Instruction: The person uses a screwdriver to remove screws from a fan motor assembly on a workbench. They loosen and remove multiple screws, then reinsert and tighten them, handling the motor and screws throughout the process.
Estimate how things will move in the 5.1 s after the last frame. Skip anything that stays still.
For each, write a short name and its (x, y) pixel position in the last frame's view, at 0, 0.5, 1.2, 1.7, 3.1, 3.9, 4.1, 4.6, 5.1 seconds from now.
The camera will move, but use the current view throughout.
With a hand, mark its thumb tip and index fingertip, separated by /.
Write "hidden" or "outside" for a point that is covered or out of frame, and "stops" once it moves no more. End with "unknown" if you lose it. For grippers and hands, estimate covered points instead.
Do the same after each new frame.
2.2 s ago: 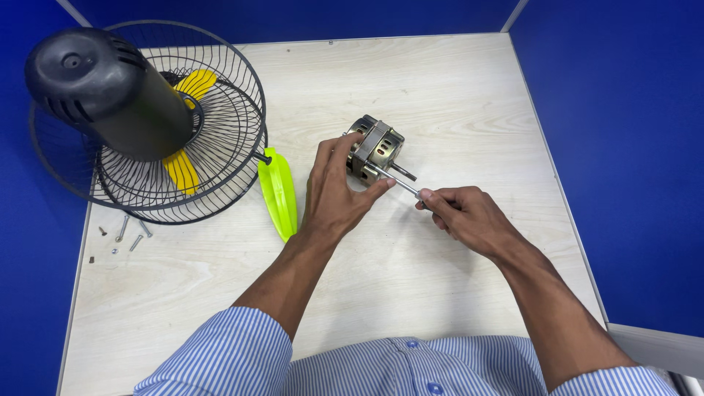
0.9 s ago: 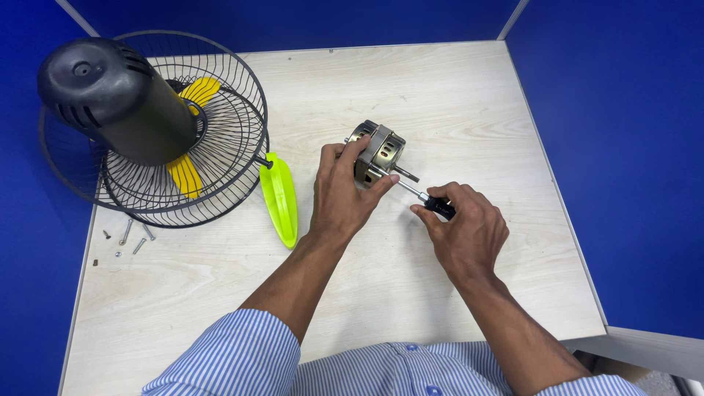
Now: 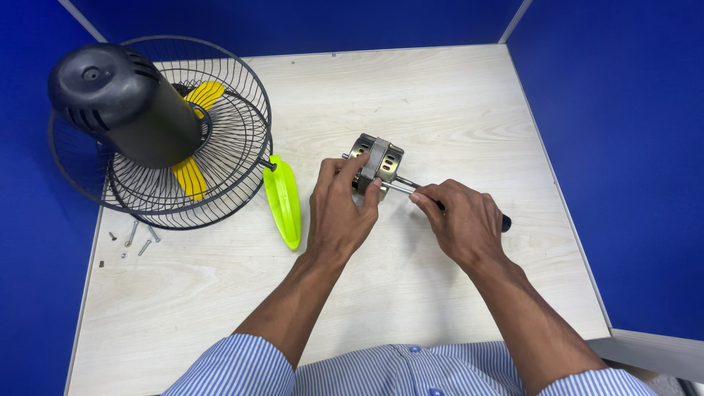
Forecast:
metal fan motor: (374, 165) (371, 179) stops
left hand: (377, 185)/(367, 156) (358, 202)/(362, 172) (357, 196)/(358, 190) (354, 194)/(355, 187) (351, 192)/(352, 186) stops
right hand: (412, 202)/(421, 205) (415, 215)/(418, 208) (406, 207)/(413, 212) (401, 211)/(407, 208) (398, 210)/(401, 206) (392, 207)/(394, 200) (393, 209)/(398, 204) (402, 214)/(407, 209) (413, 223)/(411, 216)

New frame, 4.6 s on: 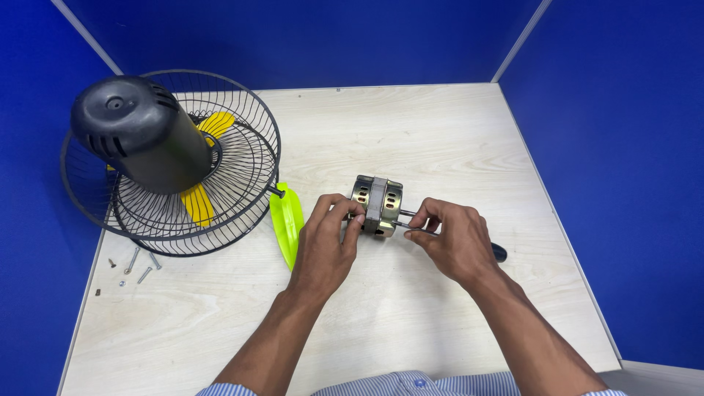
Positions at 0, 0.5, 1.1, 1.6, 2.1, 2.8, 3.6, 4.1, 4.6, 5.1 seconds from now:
black-handled screwdriver: (449, 238) (455, 225) (447, 214) stops
left hand: (361, 219)/(361, 214) (362, 221)/(360, 217) (362, 223)/(359, 219) (370, 223)/(365, 219) (369, 219)/(363, 214) (368, 219)/(351, 194) stops
right hand: (411, 242)/(416, 237) (421, 250)/(419, 244) (403, 238)/(413, 223) (385, 233)/(390, 221) (388, 225)/(389, 222) stops

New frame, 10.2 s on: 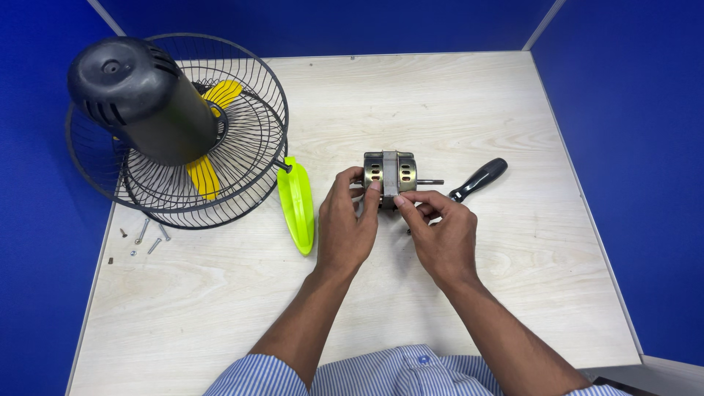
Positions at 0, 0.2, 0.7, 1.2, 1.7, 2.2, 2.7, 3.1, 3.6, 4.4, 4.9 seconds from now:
small silver nut: hidden hidden hidden hidden hidden (362, 201) (327, 226) (209, 235) (161, 235) (151, 244) (151, 244)
lime green plastic piece: (296, 205) (296, 205) (296, 205) (296, 205) (296, 205) (296, 205) (296, 205) (296, 205) (296, 205) (296, 205) (300, 189)
left hand: (378, 188)/(362, 175) (379, 192)/(362, 170) (380, 190)/(364, 172) (382, 190)/(366, 171) (381, 193)/(374, 193) (362, 202)/(356, 201) (326, 229)/(322, 227) (212, 239)/(207, 240) (164, 244)/(156, 242) (303, 213)/(299, 214) (372, 200)/(362, 190)

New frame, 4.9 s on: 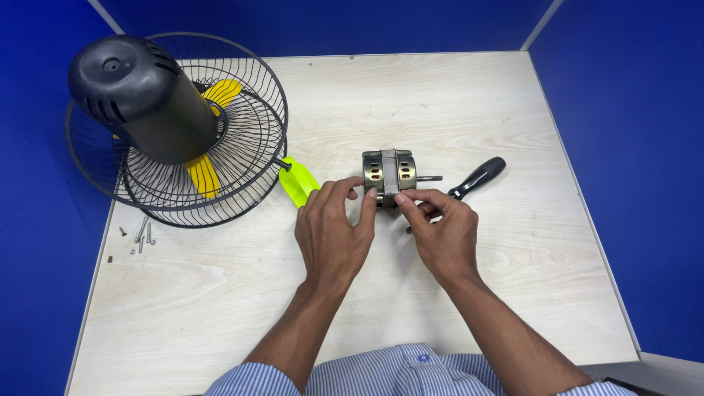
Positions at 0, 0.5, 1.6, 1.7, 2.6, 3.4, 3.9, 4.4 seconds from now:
long silver bolt: hidden hidden hidden hidden hidden (412, 203) (391, 228) (382, 221)
lime green plastic piece: (300, 187) (293, 188) (294, 201) stops
left hand: (372, 198)/(361, 188) (347, 210)/(344, 203) (391, 209)/(379, 182) (389, 209)/(380, 187) (392, 210)/(382, 194) (393, 217)/(384, 193) (400, 250)/(379, 196) (402, 263)/(405, 236)
right hand: (399, 202)/(402, 197) (399, 201)/(402, 197) (397, 202)/(400, 196) (396, 202)/(399, 196) (404, 198)/(405, 199) (422, 199)/(421, 204) (402, 236)/(404, 230) (412, 238)/(407, 229)

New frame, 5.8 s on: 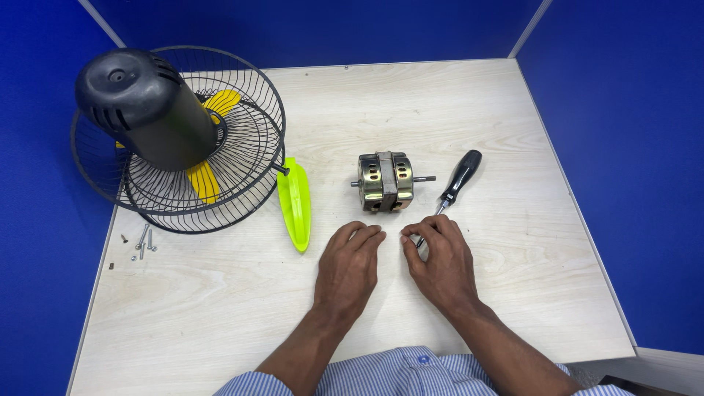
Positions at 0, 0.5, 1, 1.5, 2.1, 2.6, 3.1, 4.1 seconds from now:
long silver bolt: hidden (372, 245) (319, 236) (239, 249) (175, 254) stops
left hand: (375, 249)/(381, 233) (368, 248)/(369, 243) (316, 248)/(323, 245) (240, 260)/(245, 254) (176, 262)/(178, 257) (186, 266)/(178, 264) (303, 251)/(307, 246) (375, 224)/(357, 183)
right hand: (405, 243)/(408, 237) (405, 243)/(408, 239) (406, 243)/(408, 239) (406, 243)/(408, 238) (405, 241)/(407, 237) (406, 241)/(408, 231) (406, 228)/(426, 205) (396, 227)/(410, 190)

